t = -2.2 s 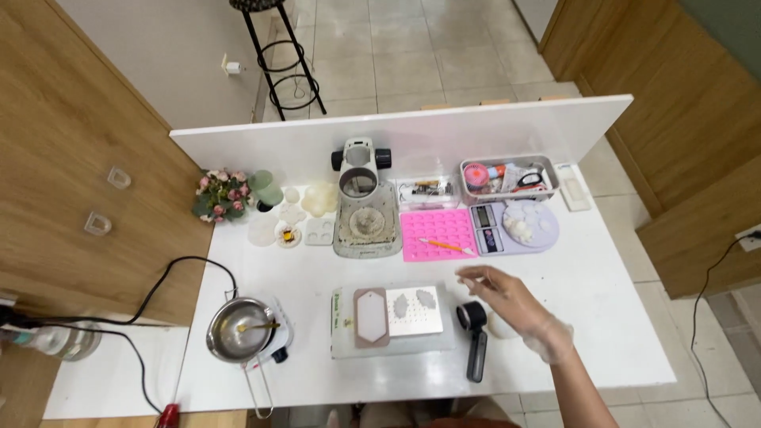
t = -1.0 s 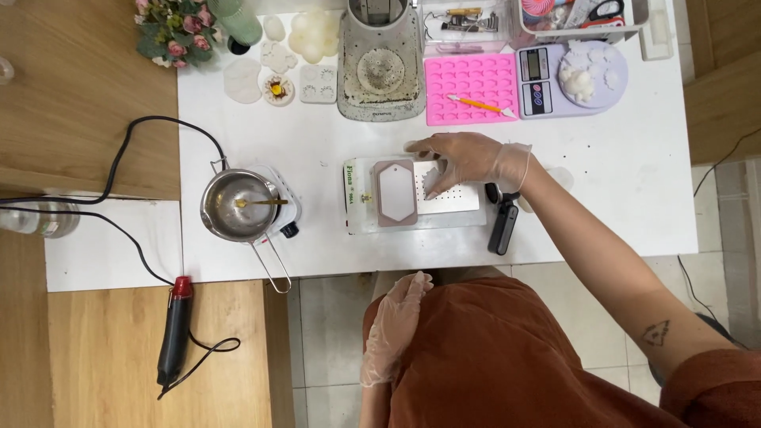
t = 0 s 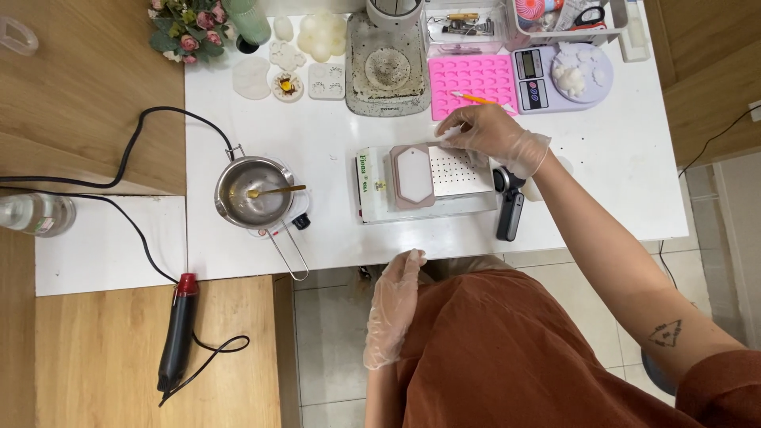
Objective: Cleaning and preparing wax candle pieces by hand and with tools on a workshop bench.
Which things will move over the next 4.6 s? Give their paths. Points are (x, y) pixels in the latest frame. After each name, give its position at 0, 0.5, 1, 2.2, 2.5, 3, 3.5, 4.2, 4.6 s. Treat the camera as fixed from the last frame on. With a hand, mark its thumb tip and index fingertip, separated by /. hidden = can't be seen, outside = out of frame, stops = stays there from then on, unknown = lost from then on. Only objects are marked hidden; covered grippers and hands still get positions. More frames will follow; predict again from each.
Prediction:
flat white wax leaf: (451, 133) (420, 153) (404, 164) (400, 168) (399, 165) (407, 165) (417, 166) (442, 177) (443, 173)
left hand: (412, 253)/(419, 254) (397, 198)/(396, 190) (399, 180)/(383, 161) (402, 176)/(384, 159) (401, 173)/(383, 155) (402, 176)/(394, 153) (410, 186)/(402, 158) (421, 198)/(400, 166) (419, 202)/(397, 172)
right hand: (443, 148)/(440, 136) (423, 152)/(427, 143) (412, 165)/(413, 158) (416, 172)/(417, 161) (415, 173)/(415, 160) (411, 176)/(412, 148) (419, 175)/(426, 154) (444, 162)/(446, 166) (484, 121)/(486, 122)

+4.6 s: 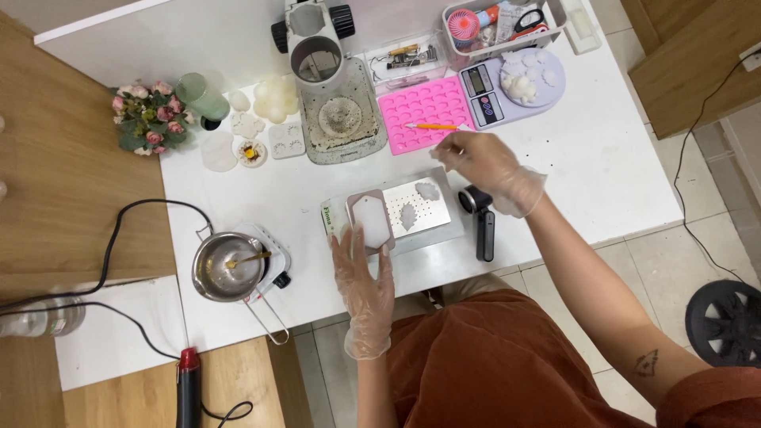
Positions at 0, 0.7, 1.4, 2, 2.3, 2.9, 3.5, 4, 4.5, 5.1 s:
white wax figurine candle: (520, 87) (509, 83) (507, 91) (529, 89) (468, 136) (381, 233) (374, 221) (366, 187) (364, 188) (377, 186)
left hand: (385, 252)/(358, 228) (369, 268)/(346, 246) (384, 266)/(358, 241) (397, 271)/(371, 247) (391, 275)/(365, 254) (398, 262)/(371, 240) (390, 256)/(355, 222) (387, 253)/(343, 231) (384, 260)/(342, 242) (386, 271)/(344, 251)
right hand: (434, 160)/(439, 157) (504, 103)/(521, 70) (502, 108)/(513, 76) (535, 93)/(532, 81) (474, 130)/(458, 105) (378, 244)/(385, 212) (373, 217)/(379, 204) (375, 199)/(362, 166) (377, 208)/(362, 172) (383, 208)/(362, 171)

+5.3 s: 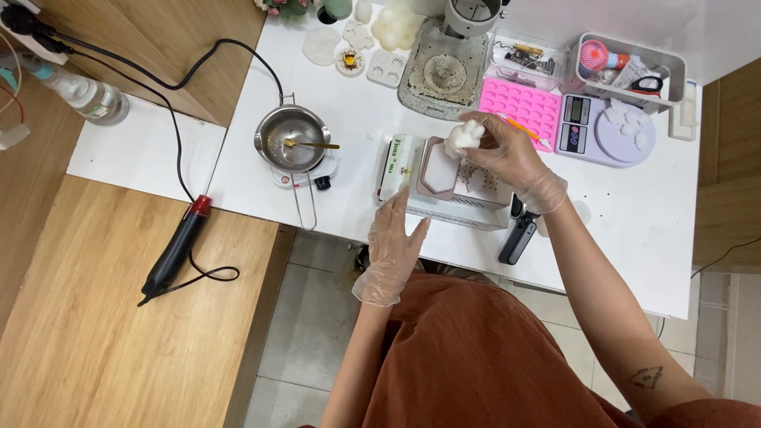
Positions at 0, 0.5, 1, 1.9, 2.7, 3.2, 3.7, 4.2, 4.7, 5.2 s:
white wax figurine candle: (464, 138) (467, 141) (464, 147) (462, 150) (462, 145) (462, 144) (460, 144) (460, 145) (458, 147) (446, 159)
left hand: (428, 220)/(403, 184) (426, 221)/(402, 183) (426, 220)/(404, 185) (425, 219)/(403, 185) (426, 219)/(404, 185) (426, 219)/(405, 186) (425, 219)/(404, 186) (425, 218)/(405, 186) (427, 217)/(408, 186) (457, 186)/(431, 142)
right hand: (461, 156)/(459, 118) (464, 158)/(466, 125) (462, 168)/(462, 126) (462, 171)/(463, 124) (464, 163)/(467, 130) (463, 163)/(466, 126) (461, 161)/(465, 125) (465, 155)/(465, 129) (468, 147)/(466, 133) (452, 155)/(457, 150)

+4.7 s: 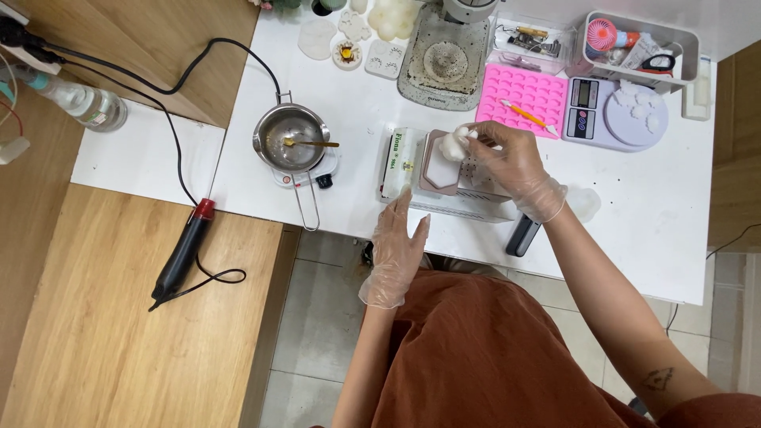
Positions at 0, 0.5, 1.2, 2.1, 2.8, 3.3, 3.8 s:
white wax figurine candle: (455, 145) (444, 157) (441, 156) (474, 150) (485, 216) (485, 217) (476, 223)
left hand: (427, 218)/(406, 187) (457, 184)/(427, 141) (454, 171)/(432, 134) (483, 142)/(470, 143) (482, 200)/(485, 208) (478, 212)/(482, 216) (454, 209)/(471, 218)
right hand: (465, 144)/(463, 130) (449, 153)/(455, 147) (480, 149)/(483, 137) (591, 171)/(588, 162) (495, 229)/(499, 208) (522, 199)/(496, 218) (509, 208)/(484, 223)

